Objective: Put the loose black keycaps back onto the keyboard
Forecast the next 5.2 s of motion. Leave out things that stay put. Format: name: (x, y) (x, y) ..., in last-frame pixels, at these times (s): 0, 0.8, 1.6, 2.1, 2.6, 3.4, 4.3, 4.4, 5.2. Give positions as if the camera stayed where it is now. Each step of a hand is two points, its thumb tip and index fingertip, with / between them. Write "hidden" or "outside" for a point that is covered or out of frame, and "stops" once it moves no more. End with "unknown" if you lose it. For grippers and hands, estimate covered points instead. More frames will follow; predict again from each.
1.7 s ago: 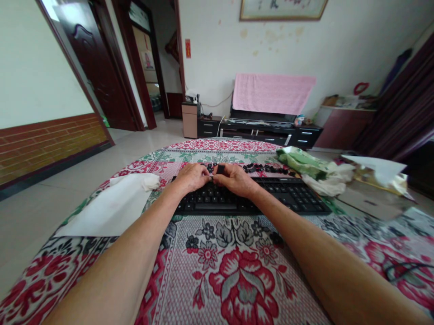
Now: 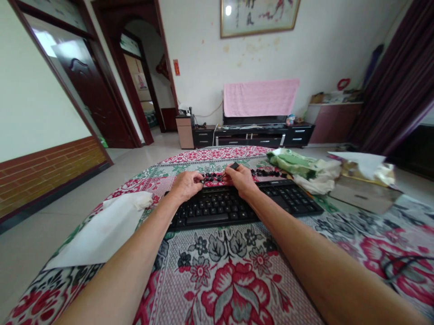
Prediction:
black-handled wire keycap puller: (234, 167) (233, 167) (231, 167) (221, 175) (214, 182) (222, 170) (238, 166) stops
left hand: (202, 185)/(204, 180) (207, 182)/(210, 178) (203, 180)/(207, 179) (202, 186)/(205, 186) (201, 187)/(205, 188) (205, 190)/(211, 185) (207, 183)/(208, 179) (210, 181)/(212, 179) (207, 179)/(210, 176)
right hand: (225, 169)/(228, 168) (225, 169)/(226, 169) (224, 170)/(224, 170) (215, 185)/(216, 184) (211, 192)/(210, 192) (214, 175)/(216, 177) (229, 169)/(231, 169) stops

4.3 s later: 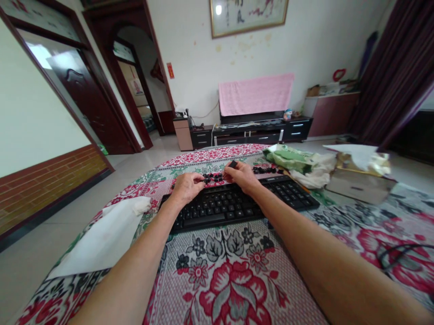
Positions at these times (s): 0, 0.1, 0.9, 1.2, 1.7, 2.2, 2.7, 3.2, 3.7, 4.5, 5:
black-handled wire keycap puller: (233, 165) (232, 165) (231, 165) (224, 169) (217, 178) (214, 178) (220, 170) (223, 167) (230, 165) (231, 167) (226, 171)
black keycap: hidden hidden hidden hidden hidden hidden (213, 187) (214, 190) (209, 179) hidden hidden
left hand: (203, 184)/(205, 180) (207, 182)/(209, 179) (203, 180)/(207, 176) (199, 187)/(201, 185) (203, 190)/(204, 189) (203, 190)/(205, 189) (208, 192)/(213, 186) (213, 194)/(217, 193) (209, 181)/(211, 180) (200, 183)/(202, 182) (202, 183)/(206, 183)
right hand: (224, 168)/(226, 169) (224, 168)/(226, 169) (224, 170)/(225, 170) (217, 175)/(218, 174) (215, 190)/(215, 188) (212, 188)/(212, 187) (213, 177)/(215, 178) (216, 174)/(217, 174) (223, 170)/(224, 171) (226, 170)/(226, 171) (223, 175)/(221, 175)

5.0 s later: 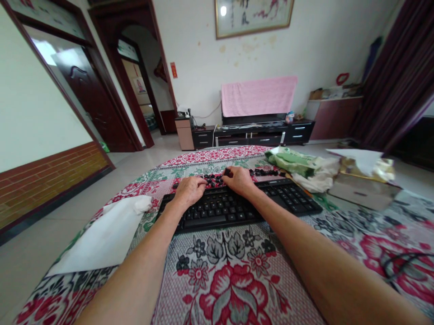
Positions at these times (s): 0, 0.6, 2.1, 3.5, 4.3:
left hand: (204, 184)/(208, 184) (206, 182)/(209, 180) (212, 184)/(212, 183) (195, 183)/(199, 186) (195, 185)/(202, 187)

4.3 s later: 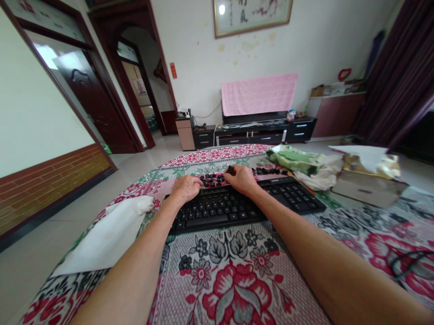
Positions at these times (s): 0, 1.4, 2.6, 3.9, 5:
left hand: (196, 185)/(203, 187) (205, 184)/(210, 184) (212, 192)/(213, 191) (214, 194)/(215, 189) (218, 190)/(219, 189)
right hand: (227, 174)/(225, 175) (220, 178)/(218, 178) (228, 184)/(228, 185) (227, 180)/(228, 183) (233, 174)/(229, 175)

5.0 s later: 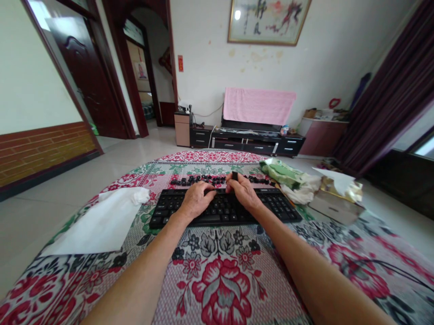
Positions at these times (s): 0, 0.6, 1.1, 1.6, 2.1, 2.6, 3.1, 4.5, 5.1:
black-handled wire keycap puller: (235, 176) (225, 182) (232, 180) (224, 179) (225, 175) (239, 178) (234, 186) (231, 188) (231, 184)
left hand: (214, 192)/(215, 191) (213, 189)/(215, 187) (203, 181)/(205, 180) (193, 183)/(198, 182) (193, 184)/(198, 183) (207, 193)/(210, 192) stops
right hand: (230, 179)/(227, 180) (217, 191)/(214, 189) (223, 186)/(223, 185) (221, 185)/(219, 184) (221, 180)/(222, 181) (230, 182)/(228, 182) (229, 194)/(226, 195) (226, 195)/(225, 197) (225, 191)/(225, 193)

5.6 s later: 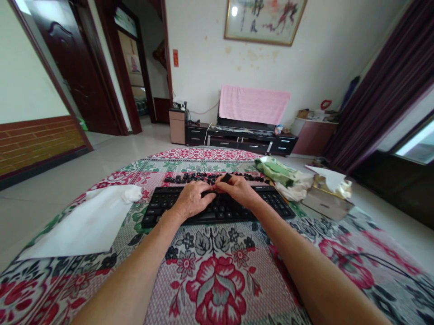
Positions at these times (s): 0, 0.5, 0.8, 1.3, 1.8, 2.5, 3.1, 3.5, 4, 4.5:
black-handled wire keycap puller: (226, 179) (232, 172) (230, 175) (234, 178) (227, 175) (244, 166) (235, 177) (239, 174) (232, 183) (229, 185)
black keycap: (214, 190) (213, 187) (213, 184) (219, 181) (219, 180) hidden hidden hidden hidden hidden
left hand: (213, 194)/(214, 192) (213, 193)/(213, 195) (211, 185)/(213, 185) (203, 182)/(207, 181) (199, 184)/(205, 183) stops
right hand: (217, 184)/(217, 186) (223, 177)/(223, 178) (221, 183)/(218, 183) (219, 182)/(218, 181) (221, 183)/(220, 181) (235, 173)/(234, 170) (232, 183)/(229, 182) (234, 181)/(232, 179) (228, 190)/(226, 192) (227, 192)/(225, 193)

